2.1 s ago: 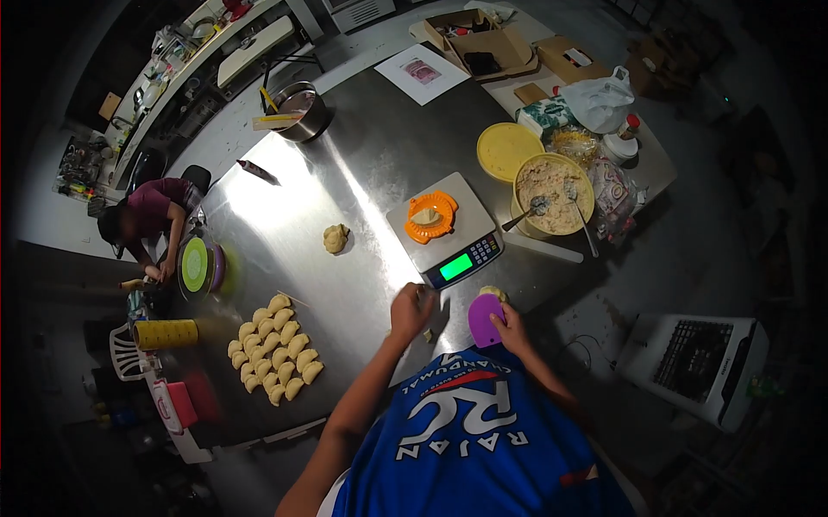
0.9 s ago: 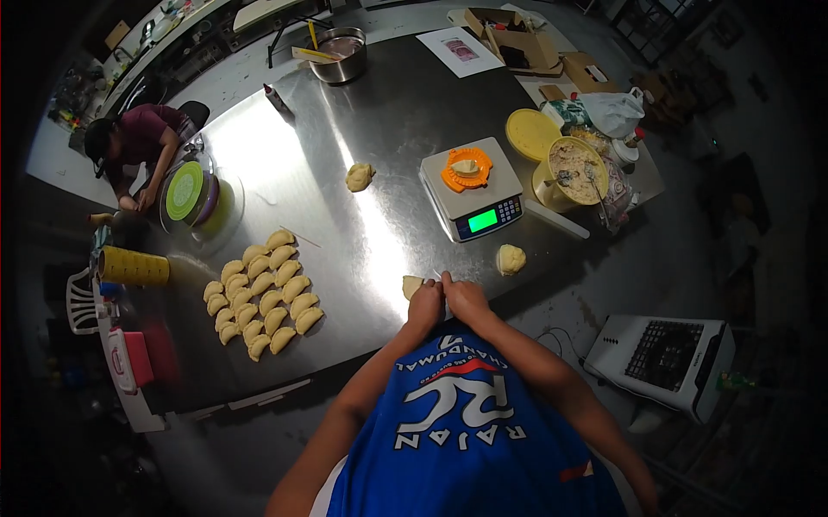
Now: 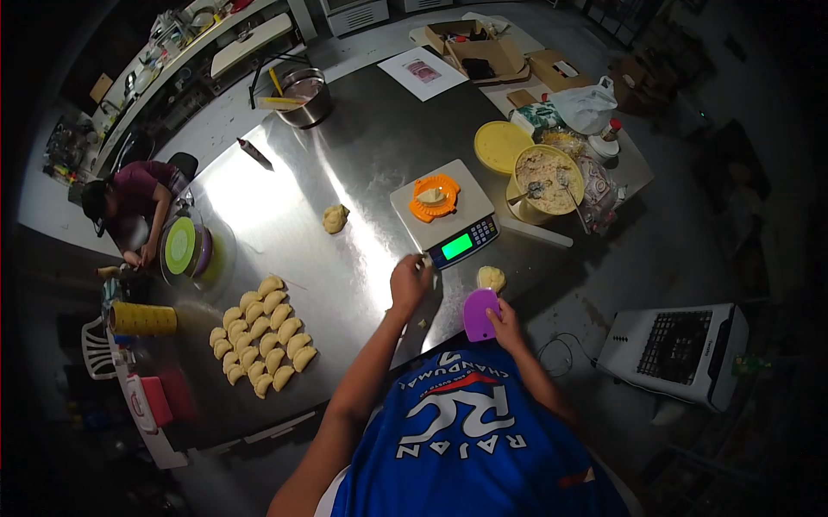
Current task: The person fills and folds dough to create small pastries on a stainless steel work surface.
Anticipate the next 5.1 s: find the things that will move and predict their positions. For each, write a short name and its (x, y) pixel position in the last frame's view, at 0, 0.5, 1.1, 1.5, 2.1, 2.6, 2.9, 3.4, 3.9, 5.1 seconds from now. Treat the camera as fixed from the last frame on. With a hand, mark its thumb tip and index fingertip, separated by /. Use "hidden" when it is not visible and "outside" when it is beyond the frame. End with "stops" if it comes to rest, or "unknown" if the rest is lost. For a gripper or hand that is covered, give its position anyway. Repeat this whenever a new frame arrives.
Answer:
purple plastic dough scraper: (480, 315) (491, 306) (473, 304) (462, 318) (449, 323) (426, 315) (423, 311) (428, 310) (471, 314) (487, 302)
tiny bit of dough: (427, 260) (437, 193) (435, 193) (435, 193) hidden hidden hidden hidden hidden hidden
left hand: (428, 267)/(424, 260) (429, 193)/(427, 180) (428, 322)/(425, 318) (430, 320)/(435, 317) (428, 326)/(424, 321) (426, 323)/(423, 323) (424, 324)/(423, 324) (422, 323)/(420, 322) (410, 271)/(406, 284) (439, 194)/(431, 188)
right hand: (488, 309)/(486, 303) (498, 300)/(498, 298) (478, 299)/(476, 291) (467, 312)/(467, 307) (455, 321)/(460, 312) (432, 320)/(434, 311) (431, 314)/(434, 306) (431, 304)/(435, 296) (476, 309)/(474, 302) (491, 296)/(494, 290)

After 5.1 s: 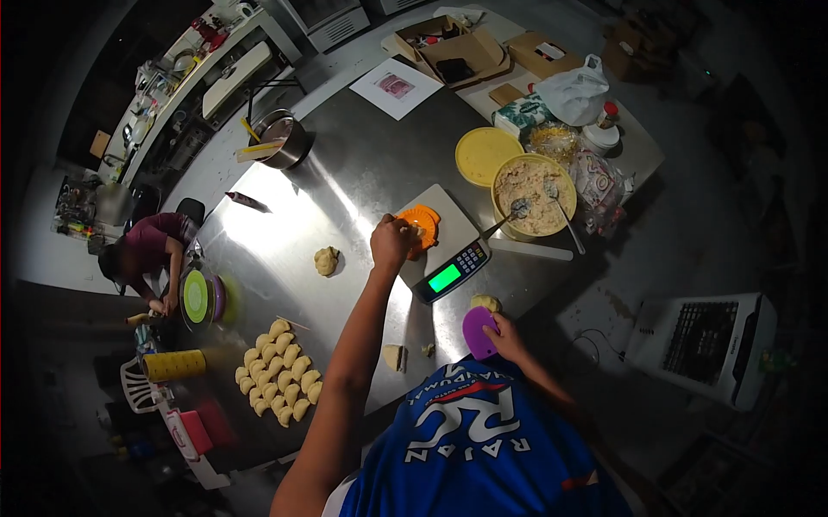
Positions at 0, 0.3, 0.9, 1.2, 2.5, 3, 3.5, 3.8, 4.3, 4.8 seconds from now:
purple plastic dough scraper: (480, 332) (482, 332) (458, 327) (449, 329) (473, 333) (482, 328) (465, 341) (447, 334) (444, 334) (440, 334)
left hand: (415, 231)/(406, 225) (410, 234)/(407, 227) (452, 337)/(448, 331) (450, 340)/(446, 339) (441, 322)/(439, 308) (449, 333)/(448, 328) (444, 340)/(442, 339) stops
right hand: (483, 326)/(487, 318) (486, 327)/(489, 319) (464, 330)/(467, 321) (457, 334)/(457, 327) (476, 327)/(474, 316) (488, 320)/(485, 310) (470, 337)/(473, 327) (454, 336)/(457, 327) (449, 338)/(453, 331) (448, 342)/(451, 333)

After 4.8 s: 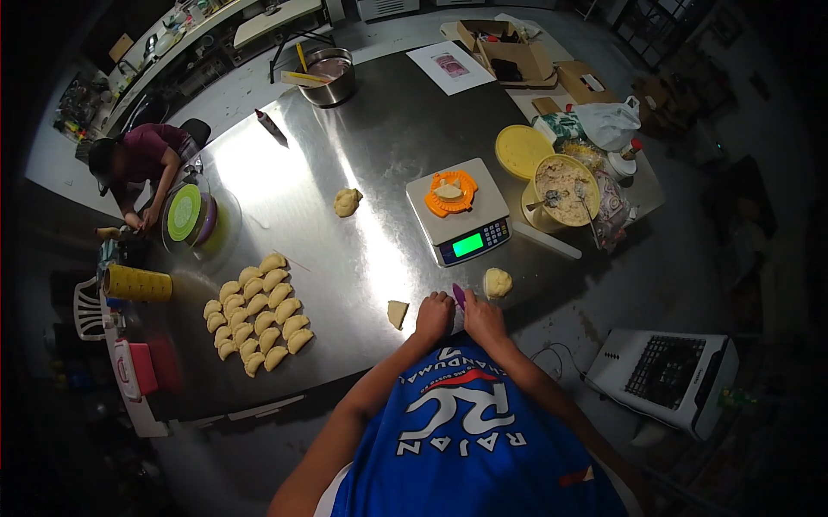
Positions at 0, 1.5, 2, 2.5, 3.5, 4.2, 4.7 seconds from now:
purple plastic dough scraper: (459, 296) (455, 291) (472, 285) (442, 299) (442, 306) (466, 305) (481, 301)
left hand: (451, 307)/(451, 306) (451, 307)/(448, 306) (442, 307)/(438, 306) (435, 319)/(431, 317) (439, 317)/(435, 313) (403, 320)/(394, 302) (412, 311)/(399, 290)
right hand: (465, 304)/(470, 297) (465, 301)/(465, 294) (477, 284)/(481, 277) (450, 303)/(452, 294) (449, 306)/(448, 295) (468, 307)/(470, 290) (479, 304)/(481, 289)

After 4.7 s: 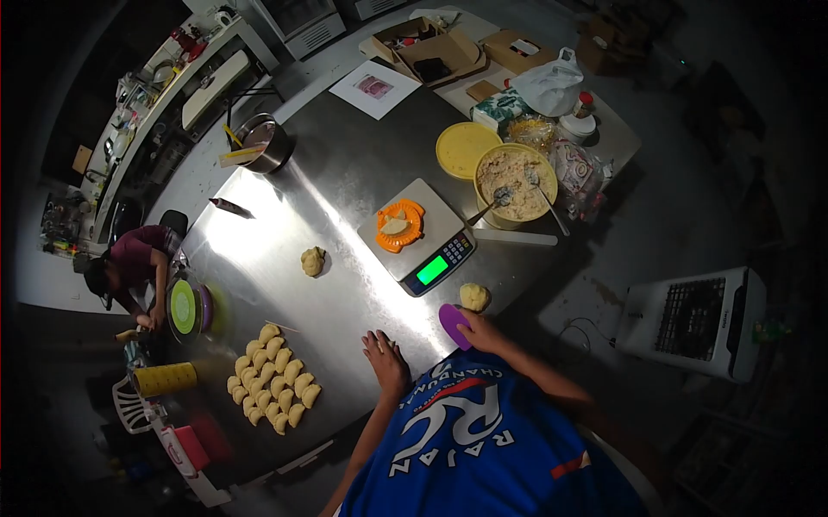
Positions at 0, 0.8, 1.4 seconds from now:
purple plastic dough scraper: (454, 326) (508, 269) (507, 257)
wedge of dough: (391, 344) (401, 335) (443, 307)
left hand: (397, 347)/(379, 332) (407, 339)/(397, 328) (419, 347)/(406, 337)
right hand: (457, 326)/(457, 310) (512, 270)/(516, 259) (415, 253)/(407, 238)

